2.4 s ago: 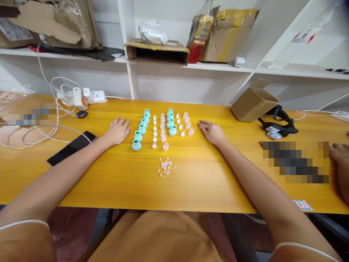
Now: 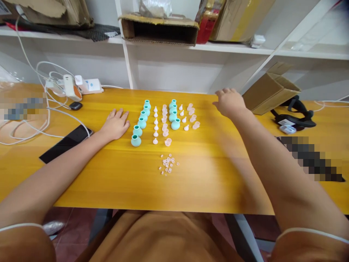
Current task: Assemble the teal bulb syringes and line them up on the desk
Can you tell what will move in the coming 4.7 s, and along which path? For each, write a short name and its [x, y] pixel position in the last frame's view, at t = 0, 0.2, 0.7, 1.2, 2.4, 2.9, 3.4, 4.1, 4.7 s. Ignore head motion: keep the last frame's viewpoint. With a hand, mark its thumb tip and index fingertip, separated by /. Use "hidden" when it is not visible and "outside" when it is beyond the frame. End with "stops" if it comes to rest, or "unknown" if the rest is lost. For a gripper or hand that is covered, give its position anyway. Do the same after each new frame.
white cone nozzle tip: [155, 141] [155, 141] [155, 141] [155, 141] [158, 141] [170, 152] [177, 138] [174, 145] [173, 151]
clear pinkish plastic chamber: [168, 142] [168, 142] [168, 142] [168, 142] [168, 142] [168, 142] [168, 142] [163, 153] [162, 152]
right hand: [207, 106]/[211, 100] [217, 103]/[216, 104] [218, 111]/[216, 116] [206, 119]/[209, 123] [189, 137]/[180, 138] [170, 157]/[170, 152] [173, 143]/[177, 140] [173, 149]/[173, 145] [174, 154]/[174, 150]

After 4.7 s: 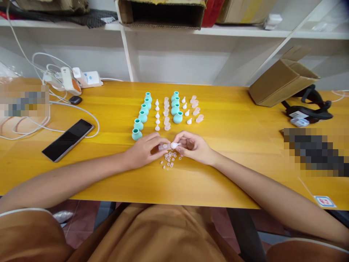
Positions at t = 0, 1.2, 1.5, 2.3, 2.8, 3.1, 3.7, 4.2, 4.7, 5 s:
white cone nozzle tip: [174, 146] [174, 148] [181, 137] [176, 143] [176, 142] [176, 142] [175, 146] [173, 149] stops
clear pinkish plastic chamber: [163, 147] [163, 148] [162, 144] [158, 145] hidden hidden hidden [150, 149] stops
left hand: [167, 151]/[169, 146] [167, 152]/[167, 148] [163, 147]/[165, 145] [159, 145]/[165, 140] [158, 152]/[162, 149] [159, 150]/[161, 151] [163, 151]/[165, 152] [163, 150]/[163, 150] [165, 154]/[165, 153] [167, 154]/[165, 153]
right hand: [175, 149]/[175, 145] [176, 150]/[177, 148] [181, 141]/[183, 138] [176, 145]/[178, 143] [176, 145]/[178, 143] [176, 145]/[178, 143] [175, 149]/[176, 146] [173, 152]/[174, 149] stops

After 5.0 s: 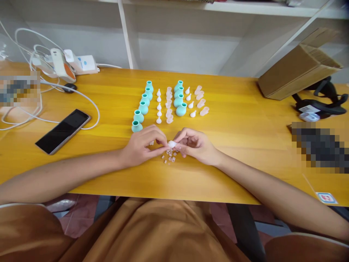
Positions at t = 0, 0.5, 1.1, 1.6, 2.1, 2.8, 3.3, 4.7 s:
white cone nozzle tip: [172, 145] [173, 147] [173, 148] [173, 153] [177, 138] [178, 134] stops
clear pinkish plastic chamber: [151, 143] [151, 143] [151, 143] hidden hidden hidden [163, 139] [165, 141]
left hand: [169, 149]/[167, 147] [169, 150]/[167, 148] [171, 153]/[166, 150] [172, 159]/[168, 153] [159, 142]/[166, 138] [159, 141]/[165, 140] [166, 141]/[166, 139] [169, 145]/[166, 140]
right hand: [175, 148]/[176, 145] [176, 149]/[177, 146] [175, 151]/[175, 148] [176, 155]/[174, 153] [179, 141]/[179, 140] [183, 134]/[184, 134] [181, 143]/[173, 142] [175, 141]/[172, 141]

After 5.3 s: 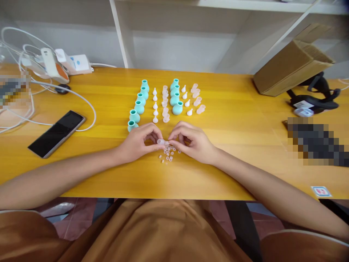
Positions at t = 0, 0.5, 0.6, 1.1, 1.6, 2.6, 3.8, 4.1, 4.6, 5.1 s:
white cone nozzle tip: hidden hidden hidden hidden hidden [174, 134] [174, 142] [175, 140] [177, 138] [176, 142]
left hand: [166, 147]/[161, 142] [167, 149]/[161, 143] [167, 149]/[161, 143] [166, 148]/[161, 142] [167, 151]/[162, 144] [162, 144]/[162, 140] [167, 144]/[166, 140] [164, 138]/[162, 132] [165, 141]/[159, 134] [166, 150]/[157, 142]
right hand: [170, 142]/[169, 142] [169, 145]/[170, 145] [169, 144]/[170, 145] [169, 144]/[169, 144] [168, 146]/[169, 146] [175, 138]/[174, 134] [173, 147]/[172, 142] [174, 145]/[173, 140] [176, 144]/[175, 138] [176, 147]/[174, 142]

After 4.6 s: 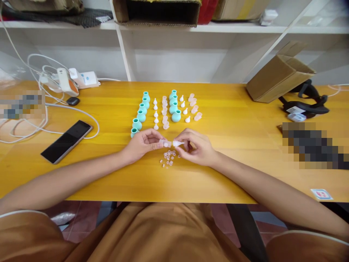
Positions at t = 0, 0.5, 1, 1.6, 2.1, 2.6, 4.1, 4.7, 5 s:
white cone nozzle tip: [177, 143] [176, 147] [175, 149] [173, 151] [172, 153] [174, 148] [176, 151] [175, 157] [175, 155]
clear pinkish plastic chamber: [165, 143] [166, 149] [166, 150] [165, 151] [165, 153] [165, 148] [167, 154] stops
left hand: [165, 146]/[160, 140] [167, 154]/[159, 147] [167, 157]/[157, 151] [166, 158]/[158, 152] [166, 158]/[159, 152] [166, 154]/[158, 147] [169, 160]/[162, 158] [167, 162]/[164, 165] [166, 162]/[166, 162]
right hand: [176, 148]/[175, 143] [176, 152]/[174, 147] [176, 154]/[174, 150] [176, 155]/[174, 152] [174, 157]/[173, 155] [175, 153]/[174, 150] [187, 147]/[183, 151] [180, 155]/[179, 158] [178, 153]/[188, 160]

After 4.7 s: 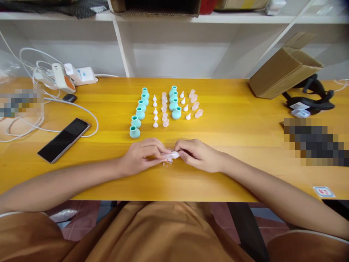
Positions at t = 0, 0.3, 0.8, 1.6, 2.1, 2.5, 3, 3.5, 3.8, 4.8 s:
white cone nozzle tip: [175, 155] [175, 153] [185, 138] [183, 140] [180, 141] [176, 145] [175, 151] [177, 154] hidden hidden
clear pinkish plastic chamber: [168, 156] [169, 155] [175, 140] [174, 142] [171, 142] [168, 145] [169, 151] [168, 153] [167, 155] [168, 157]
teal rubber bulb: [134, 132] [134, 132] [134, 132] [151, 144] [154, 145] [154, 144] [156, 150] [156, 151] [156, 153] [158, 156]
left hand: [167, 161]/[164, 164] [166, 161]/[166, 161] [133, 126]/[132, 122] [154, 148]/[148, 142] [164, 150]/[159, 144] [164, 149]/[160, 145] [164, 153]/[164, 149] [164, 155]/[164, 151] [166, 163]/[165, 152] [165, 172]/[162, 154]
right hand: [180, 153]/[179, 157] [178, 152]/[189, 158] [188, 130]/[197, 144] [186, 132]/[195, 146] [184, 135]/[194, 147] [177, 144]/[183, 151] [174, 149]/[178, 154] [164, 166]/[175, 155] [165, 160]/[180, 157] [165, 166]/[175, 157]

